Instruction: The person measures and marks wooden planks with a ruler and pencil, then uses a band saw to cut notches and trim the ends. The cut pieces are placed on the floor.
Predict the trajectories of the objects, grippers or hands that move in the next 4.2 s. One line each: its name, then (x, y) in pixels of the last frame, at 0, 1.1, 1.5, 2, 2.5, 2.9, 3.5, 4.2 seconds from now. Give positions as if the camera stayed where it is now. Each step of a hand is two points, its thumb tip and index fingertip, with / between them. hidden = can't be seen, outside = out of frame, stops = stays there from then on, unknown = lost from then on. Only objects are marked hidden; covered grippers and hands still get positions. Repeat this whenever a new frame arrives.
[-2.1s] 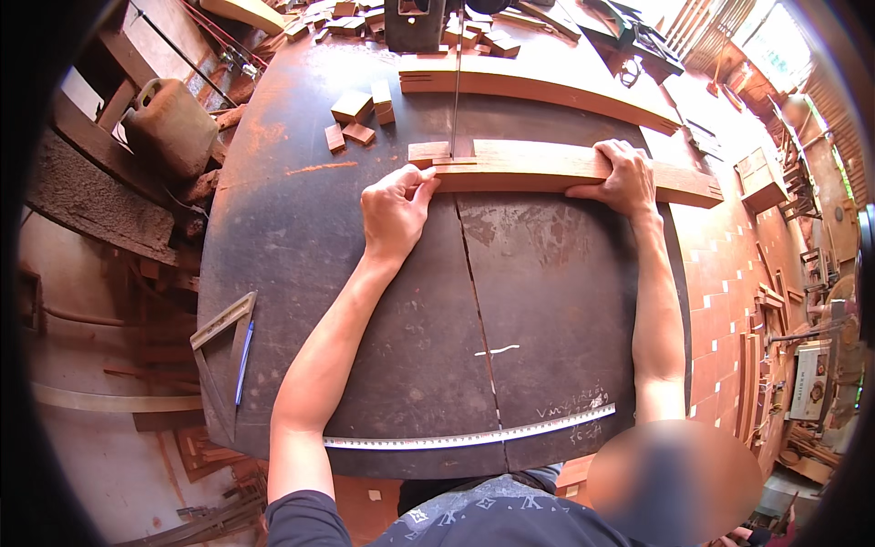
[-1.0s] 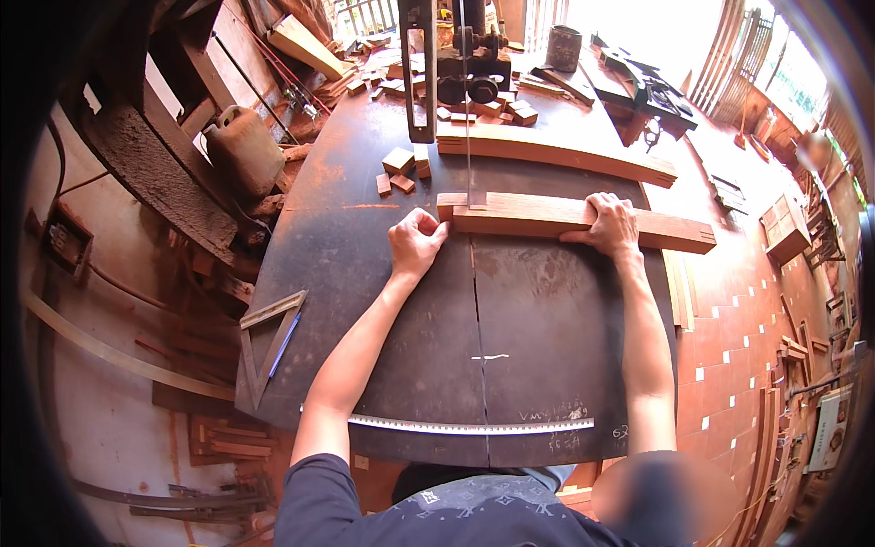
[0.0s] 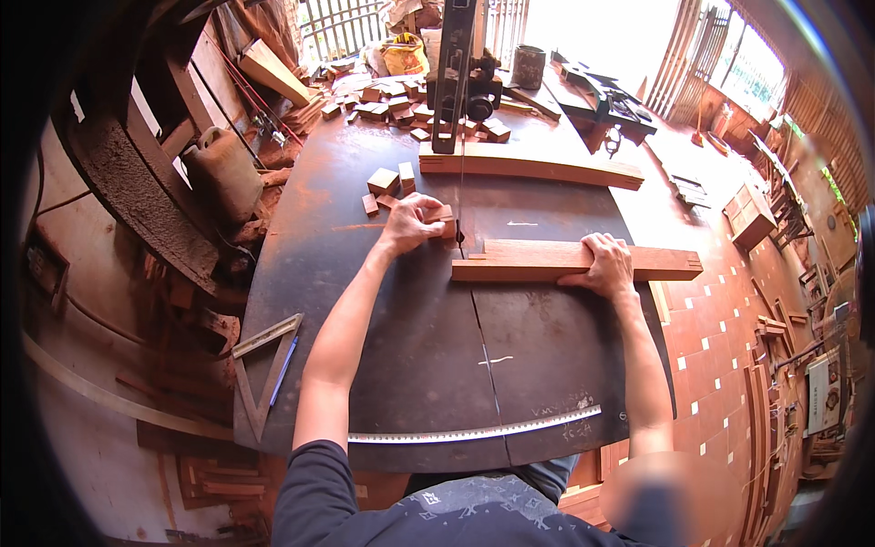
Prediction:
reddish wooden plank with notched ends: (577, 261) (468, 276) (420, 274) (376, 265) (370, 251) stops
wooden offcut block: (440, 219) (396, 195) stops
left hand: (443, 226)/(440, 208) (321, 292)/(335, 258) (329, 291)/(331, 245) (342, 285)/(329, 253) (342, 273)/(329, 239) stops
right hand: (560, 282)/(586, 248) (576, 300)/(605, 280) (543, 295)/(545, 281) (497, 285)/(493, 269) (491, 270)/(493, 266) stops

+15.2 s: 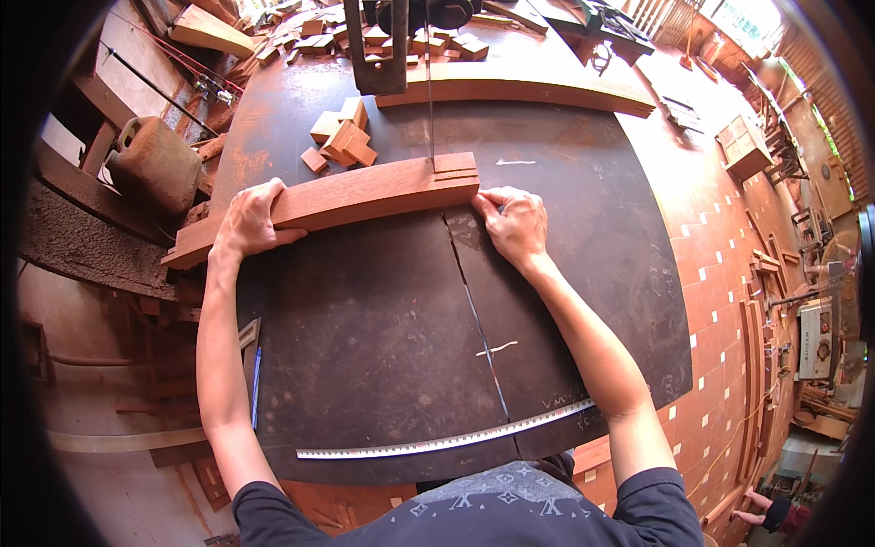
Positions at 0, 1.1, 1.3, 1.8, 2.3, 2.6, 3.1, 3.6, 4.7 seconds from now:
left hand: (298, 231)/(279, 198) (288, 237)/(269, 203) (283, 238)/(264, 205) (279, 233)/(263, 200) (280, 232)/(264, 199) stops
right hand: (475, 197)/(478, 194) (467, 205)/(469, 199) (460, 204)/(461, 198) (457, 199)/(459, 195) stops

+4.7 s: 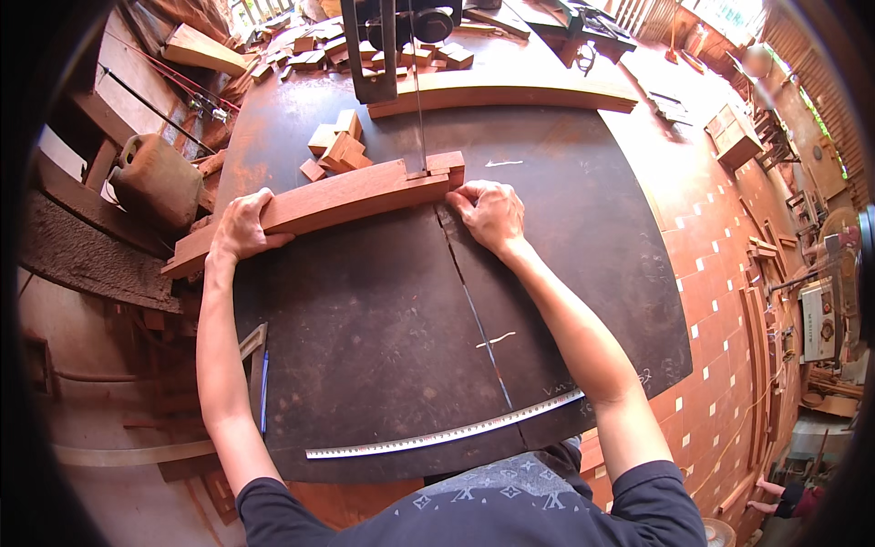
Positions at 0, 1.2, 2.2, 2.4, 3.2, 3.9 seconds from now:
reddish wooden plank with notched ends: (309, 204) (325, 262) (621, 323) (698, 343) (629, 475) (626, 470)
left hand: (286, 237)/(267, 208) (316, 286)/(295, 252) (622, 342)/(627, 301) (645, 332)/(669, 298) (613, 317)/(635, 298) (613, 315)/(632, 294)
right hand: (450, 197)/(456, 195) (482, 243)/(490, 200) (674, 369)/(707, 342) (694, 404)/(722, 395) (562, 472)/(551, 478) (571, 474)/(563, 476)

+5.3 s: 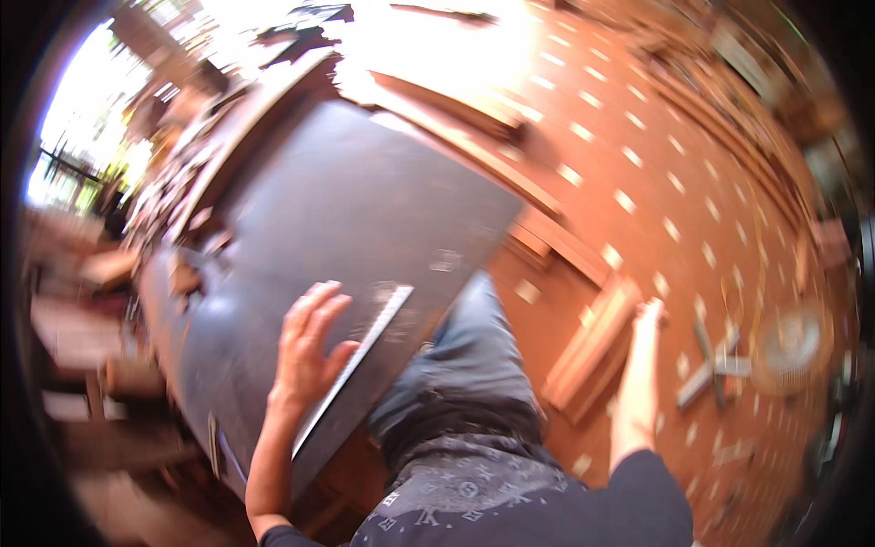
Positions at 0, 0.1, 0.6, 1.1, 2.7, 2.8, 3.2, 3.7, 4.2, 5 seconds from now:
curved wooden plank with slotted ends and mortise: (246, 134) (246, 134) (246, 134) (248, 161) (259, 326) (261, 326) (275, 305) (265, 314) (268, 308) (271, 338)
left hand: (358, 348)/(339, 305) (340, 390)/(315, 350) (333, 433)/(301, 418) (333, 434)/(310, 428) (237, 449)/(257, 427) (237, 445)/(258, 426) (244, 440)/(258, 425) (237, 434)/(250, 416) (236, 438)/(254, 422) (274, 452)/(243, 457)
right hand: (652, 293)/(651, 300) (647, 226)/(647, 230) (300, 131)/(293, 116) (260, 154)/(243, 147) (294, 281)/(273, 282) (293, 287)/(275, 287) (310, 264)/(296, 244) (341, 224)/(329, 212) (345, 225)/(332, 212) (333, 201)/(338, 165)

